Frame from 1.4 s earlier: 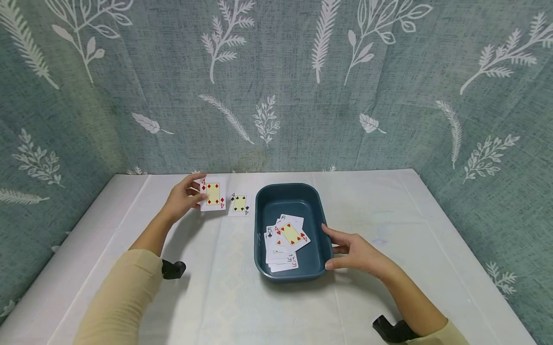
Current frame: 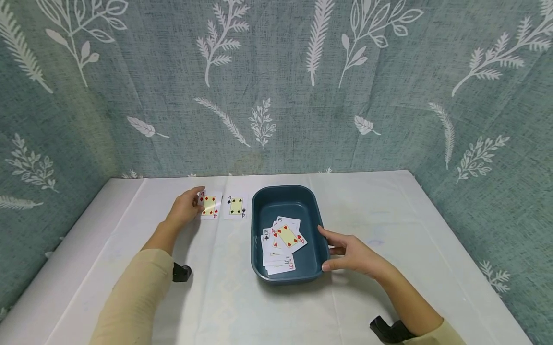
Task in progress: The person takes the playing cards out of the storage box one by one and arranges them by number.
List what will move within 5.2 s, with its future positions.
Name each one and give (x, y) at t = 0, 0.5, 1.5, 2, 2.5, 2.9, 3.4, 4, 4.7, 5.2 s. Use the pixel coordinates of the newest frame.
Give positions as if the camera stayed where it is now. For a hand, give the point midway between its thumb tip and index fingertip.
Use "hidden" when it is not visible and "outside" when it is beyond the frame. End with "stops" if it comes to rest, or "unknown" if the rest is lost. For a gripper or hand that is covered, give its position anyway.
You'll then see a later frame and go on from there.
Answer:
left hand: (198, 197) (197, 199) (214, 196) (235, 197) (251, 199) (268, 208) (283, 219) (286, 236) (286, 241) (284, 240)

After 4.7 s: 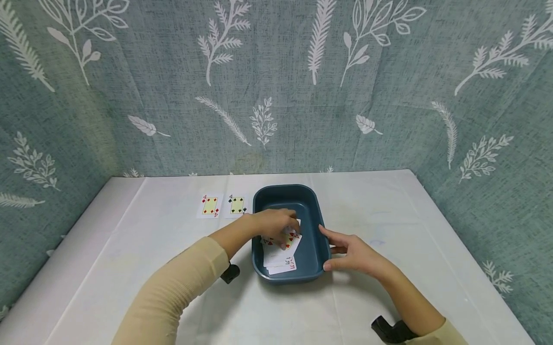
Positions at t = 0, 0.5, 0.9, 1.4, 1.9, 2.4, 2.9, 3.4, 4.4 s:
four of hearts playing card: (287, 237) (284, 238) (280, 238) (279, 228) (280, 212) (271, 201) (252, 191) (230, 191) (186, 190)
left hand: (287, 241) (285, 240) (282, 232) (281, 218) (276, 201) (264, 189) (240, 181) (216, 182) (173, 180)

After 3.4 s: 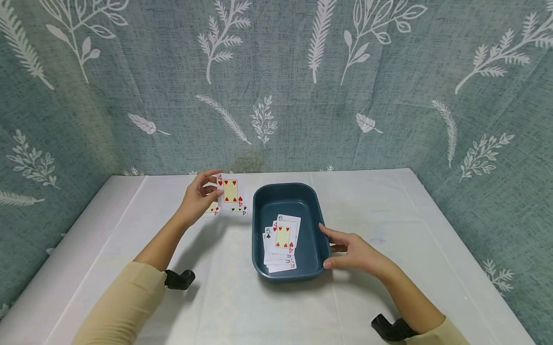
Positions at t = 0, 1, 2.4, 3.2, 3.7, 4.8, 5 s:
four of hearts playing card: (230, 190) (186, 189) (179, 200) (186, 202) (185, 203) hidden hidden
left hand: (216, 181) (173, 179) (167, 195) (172, 198) (173, 204) (194, 192) (205, 191)

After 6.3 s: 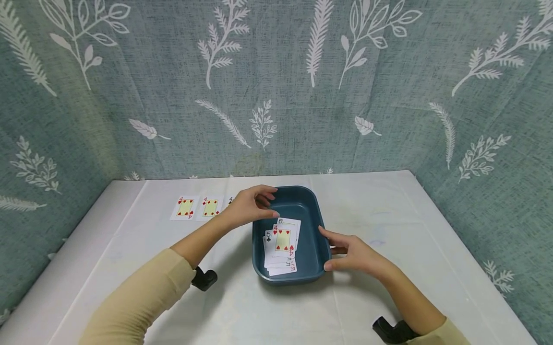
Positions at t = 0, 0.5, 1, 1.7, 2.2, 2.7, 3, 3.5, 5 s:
four of hearts playing card: (283, 240) (283, 240) (283, 240) (282, 241) (284, 243) (289, 244) (294, 240) (294, 234) (273, 200)
left hand: (271, 202) (284, 213) (287, 225) (284, 233) (281, 231) (282, 232) (287, 227) (288, 221) (264, 187)

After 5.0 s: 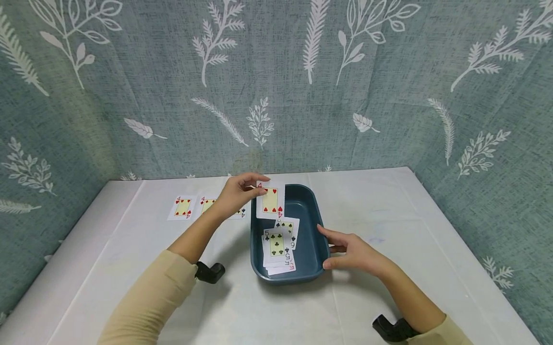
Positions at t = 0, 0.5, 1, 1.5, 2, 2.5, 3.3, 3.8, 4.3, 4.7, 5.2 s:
four of hearts playing card: (270, 199) (247, 193) (225, 193) (199, 191) (174, 192) (157, 202) (149, 206) (154, 205) stops
left hand: (261, 186) (235, 179) (213, 180) (187, 178) (163, 179) (148, 189) (140, 195) (144, 195) (145, 200) stops

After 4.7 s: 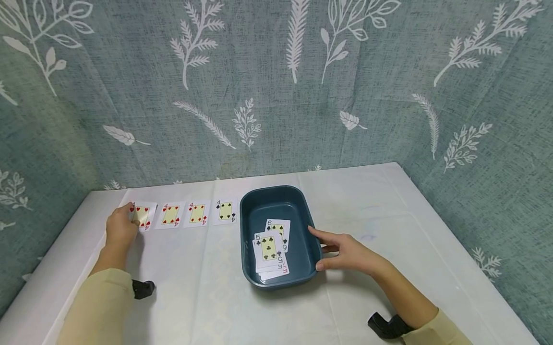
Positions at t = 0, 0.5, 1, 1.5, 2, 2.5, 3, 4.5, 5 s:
left hand: (128, 212) (129, 211) (125, 214) (133, 207) (150, 206) (172, 198) (199, 195) (268, 218) (272, 229)

